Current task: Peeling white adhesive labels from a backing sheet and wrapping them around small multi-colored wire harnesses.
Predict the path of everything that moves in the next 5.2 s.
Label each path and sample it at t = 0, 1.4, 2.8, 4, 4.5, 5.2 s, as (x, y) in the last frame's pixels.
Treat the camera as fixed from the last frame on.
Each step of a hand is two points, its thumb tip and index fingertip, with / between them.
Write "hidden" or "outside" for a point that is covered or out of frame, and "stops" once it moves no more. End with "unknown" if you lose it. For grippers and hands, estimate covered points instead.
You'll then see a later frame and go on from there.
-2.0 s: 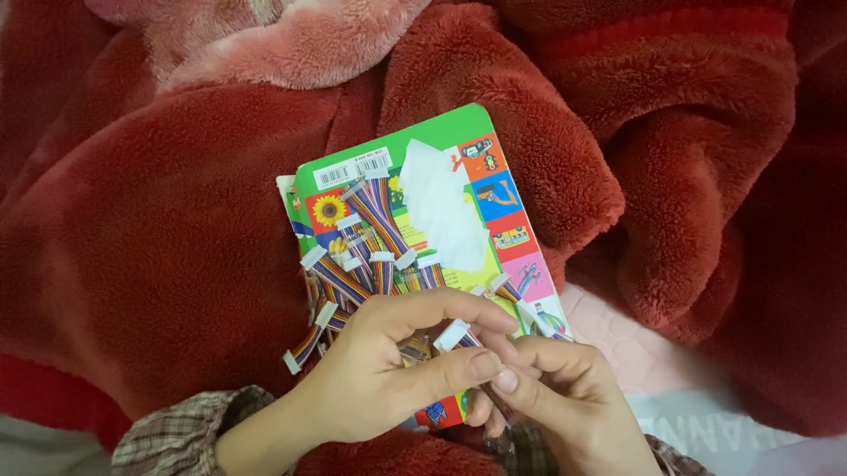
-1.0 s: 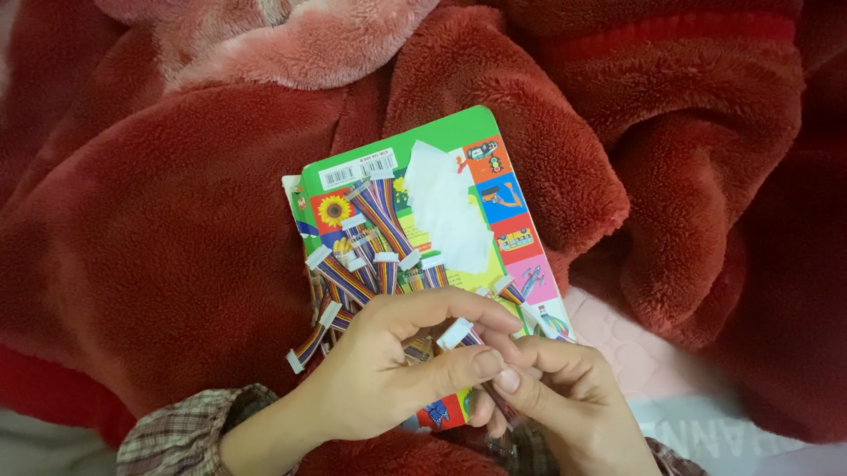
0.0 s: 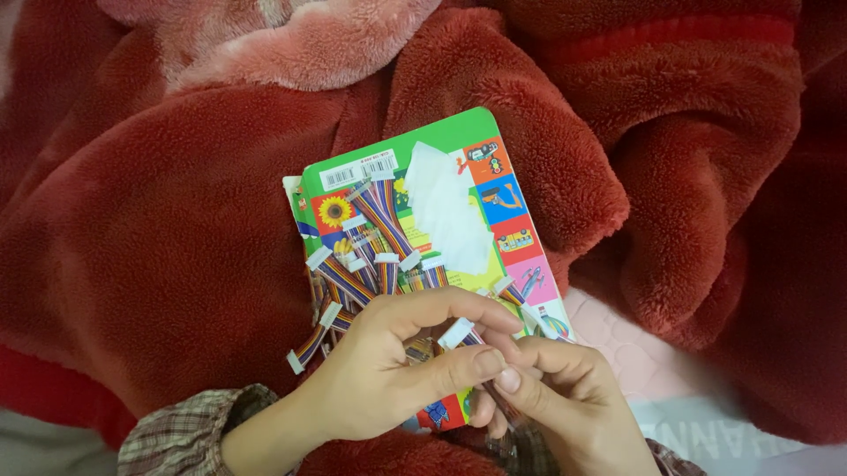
multicolored wire harness with white connector: (490, 377) (490, 375) (490, 375) (508, 352) (504, 367) (601, 302)
left hand: (487, 368)/(514, 332) (487, 366)/(513, 331) (489, 362)/(515, 327) (489, 365)/(520, 302) (491, 373)/(524, 349) (425, 253)/(424, 250)
right hand: (502, 375)/(483, 389) (504, 373)/(485, 387) (504, 373)/(483, 381) (523, 353)/(505, 368) (512, 376)/(499, 389) (613, 318)/(581, 304)

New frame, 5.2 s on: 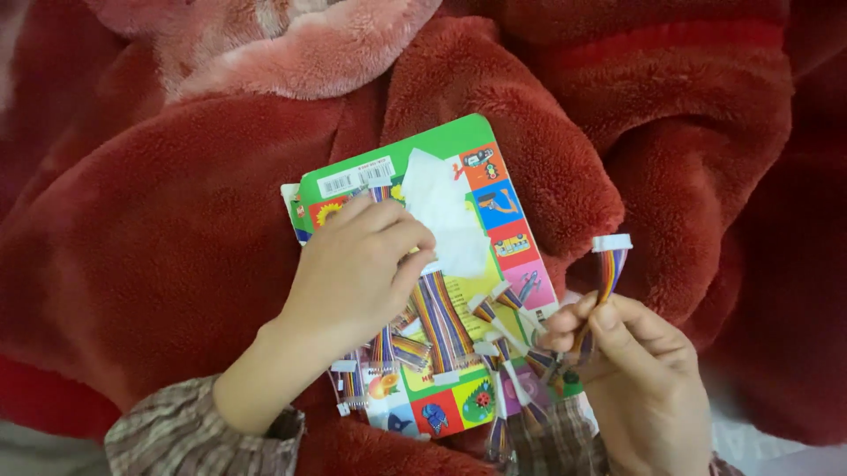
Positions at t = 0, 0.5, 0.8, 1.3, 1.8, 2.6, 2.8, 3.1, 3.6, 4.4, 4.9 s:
multicolored wire harness with white connector: (598, 301) (604, 299) (596, 296) (578, 305) (573, 301) (501, 210) (501, 205) (499, 214) (519, 219) (481, 289) (479, 291)
white adhesive label: hidden hidden hidden hidden hidden hidden hidden hidden (433, 227) (464, 302) (462, 289)
left hand: (424, 254)/(423, 252) (453, 232)/(449, 229) (449, 244)/(451, 228) (445, 246)/(451, 229) (453, 244)/(453, 229) (456, 268)/(463, 248) (458, 271)/(463, 252) (493, 318)/(502, 303) (433, 240)/(405, 218) (471, 312)/(458, 308) (476, 308)/(453, 314)
right hand: (610, 316)/(579, 303) (614, 313)/(593, 310) (606, 309)/(579, 303) (590, 314)/(561, 316) (585, 309)/(556, 308) (504, 218)/(491, 233) (502, 208)/(478, 226) (498, 217)/(475, 229) (536, 223)/(516, 251) (489, 315)/(465, 282) (491, 323)/(472, 298)

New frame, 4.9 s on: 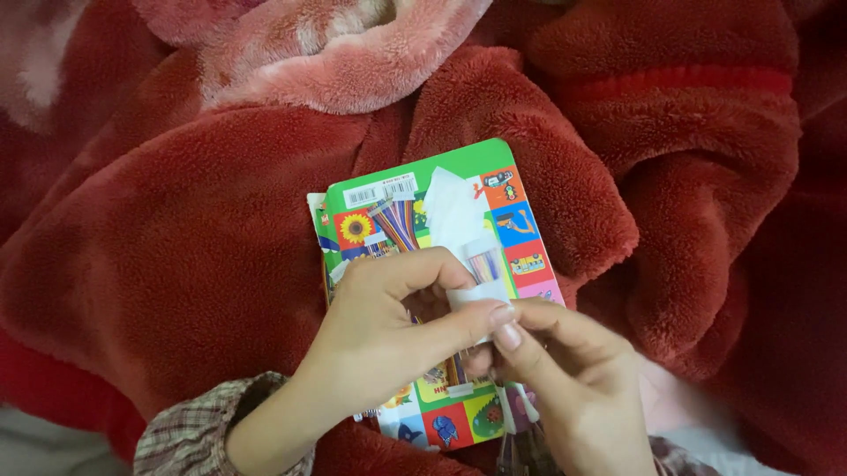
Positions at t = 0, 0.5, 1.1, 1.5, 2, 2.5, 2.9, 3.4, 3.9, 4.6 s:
multicolored wire harness with white connector: (498, 309) (485, 342) (513, 350) (511, 371) (520, 356) (507, 363) (514, 359) (516, 342) (508, 328) (523, 346)
white adhesive label: (482, 307) (488, 314) (513, 348) (509, 371) (514, 355) (502, 363) (514, 359) (515, 333) (504, 324) (522, 345)
left hand: (497, 326)/(475, 330) (439, 373)/(460, 356) (478, 360)/(485, 349) (493, 392)/(478, 385) (504, 375)/(498, 349) (497, 363)/(488, 359) (515, 355)/(522, 338) (523, 375)/(519, 345) (512, 339)/(508, 324) (467, 400)/(511, 321)
right hand: (507, 342)/(488, 317) (506, 369)/(508, 353) (511, 374)/(520, 369) (522, 379)/(514, 375) (530, 377)/(517, 354) (542, 391)/(518, 358) (526, 385)/(518, 355) (523, 373)/(513, 353) (513, 372)/(518, 346) (532, 381)/(532, 369)

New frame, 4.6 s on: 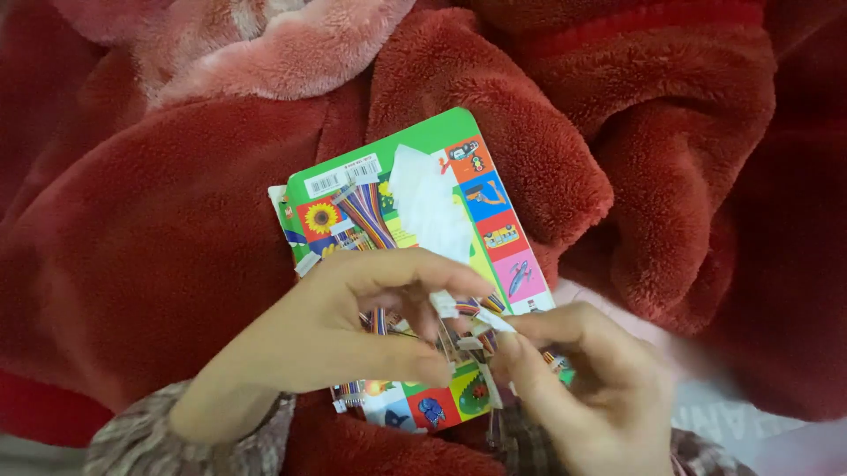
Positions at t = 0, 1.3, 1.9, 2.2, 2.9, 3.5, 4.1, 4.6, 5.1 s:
multicolored wire harness with white connector: (498, 323) (498, 329) (490, 320) (491, 317) (564, 292) (530, 328) (534, 335) (519, 346) (502, 324)
white adhesive label: (496, 321) (497, 328) (489, 320) (490, 318) (564, 292) (530, 327) (532, 334) (518, 353) (504, 335)
left hand: (434, 387)/(475, 300) (467, 346)/(472, 332) (464, 345)/(463, 339) (491, 354)/(458, 307) (439, 301)/(443, 287) (431, 371)/(437, 343) (491, 365)/(478, 363) (515, 326)/(488, 362) (508, 305)/(496, 334)
right hand: (508, 358)/(508, 345) (498, 375)/(528, 360) (499, 368)/(516, 357) (503, 362)/(521, 353) (578, 323)/(576, 303) (559, 326)/(553, 305) (535, 364)/(538, 348) (529, 375)/(498, 377) (509, 366)/(493, 359)

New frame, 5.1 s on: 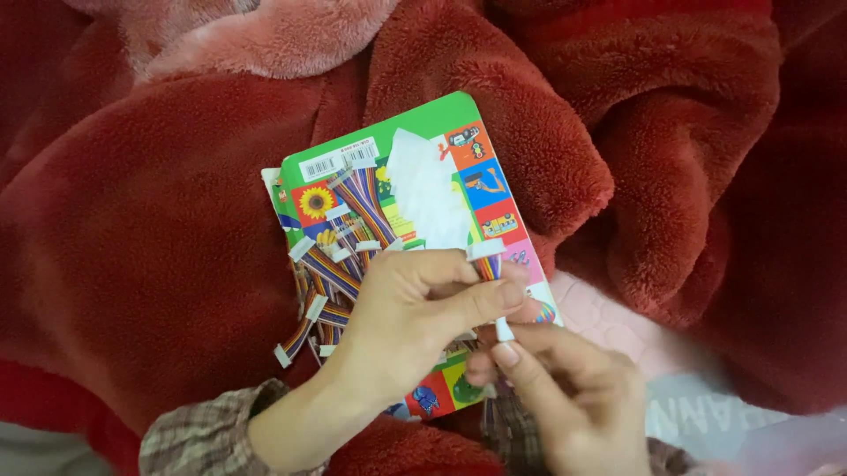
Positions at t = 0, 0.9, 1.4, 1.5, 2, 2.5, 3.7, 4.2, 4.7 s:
multicolored wire harness with white connector: (500, 317) (569, 291) (525, 308) (526, 307) (514, 314) stops
white adhesive label: (503, 328) (570, 290) (526, 309) (527, 308) hidden hidden (522, 325) stops
multicolored wire harness with white connector: hidden hidden (402, 333) (400, 338) (403, 308) (442, 274) (463, 408) (572, 256) (557, 234)
left hand: (508, 298)/(494, 327) (417, 310)/(427, 299) (396, 345)/(401, 319) (398, 351)/(398, 328) (384, 316)/(398, 264) (398, 282)/(378, 252) (451, 439)/(434, 410) (359, 201)/(367, 189) (404, 181)/(398, 181)
right hand: (505, 359)/(489, 352) (576, 326)/(557, 331) (549, 328)/(538, 309) (550, 326)/(539, 308) (542, 320)/(515, 296) (504, 324)/(448, 307) (470, 427)/(477, 434) (578, 275)/(551, 266) (565, 244)/(539, 236)

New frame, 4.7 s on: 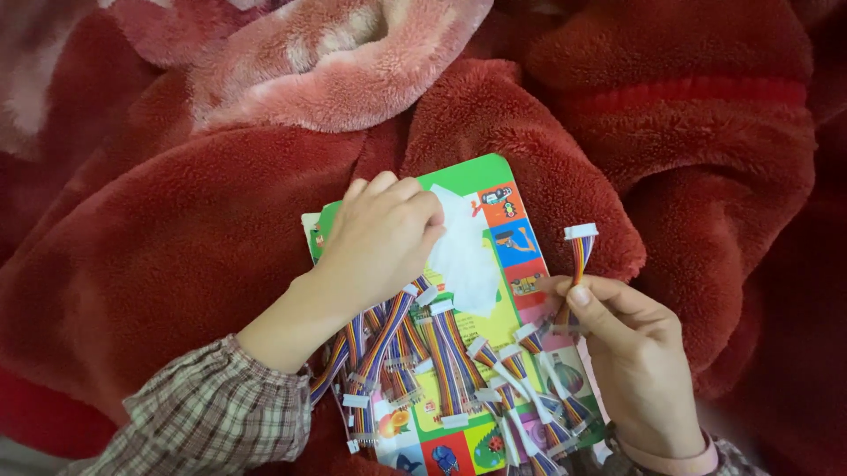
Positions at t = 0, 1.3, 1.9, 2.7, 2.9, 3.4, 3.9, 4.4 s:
multicolored wire harness with white connector: (577, 283) (533, 289) (544, 307) (510, 325) (510, 323) (486, 343) (491, 365) (513, 373)
white adhesive label: hidden hidden (487, 300) (499, 340) (498, 338) (489, 352) (488, 343) (515, 372)
left hand: (439, 227)/(433, 226) (445, 260)/(444, 264) (468, 325)/(454, 298) (505, 333)/(489, 341) (504, 333)/(491, 340) (505, 326)/(502, 301) (468, 385)/(483, 375) (480, 384)/(475, 383)
right hand: (584, 293)/(560, 284) (534, 299)/(522, 288) (554, 320)/(526, 325) (515, 354)/(495, 328) (519, 361)/(499, 329) (501, 384)/(499, 364) (509, 394)/(500, 382) (511, 391)/(496, 378)

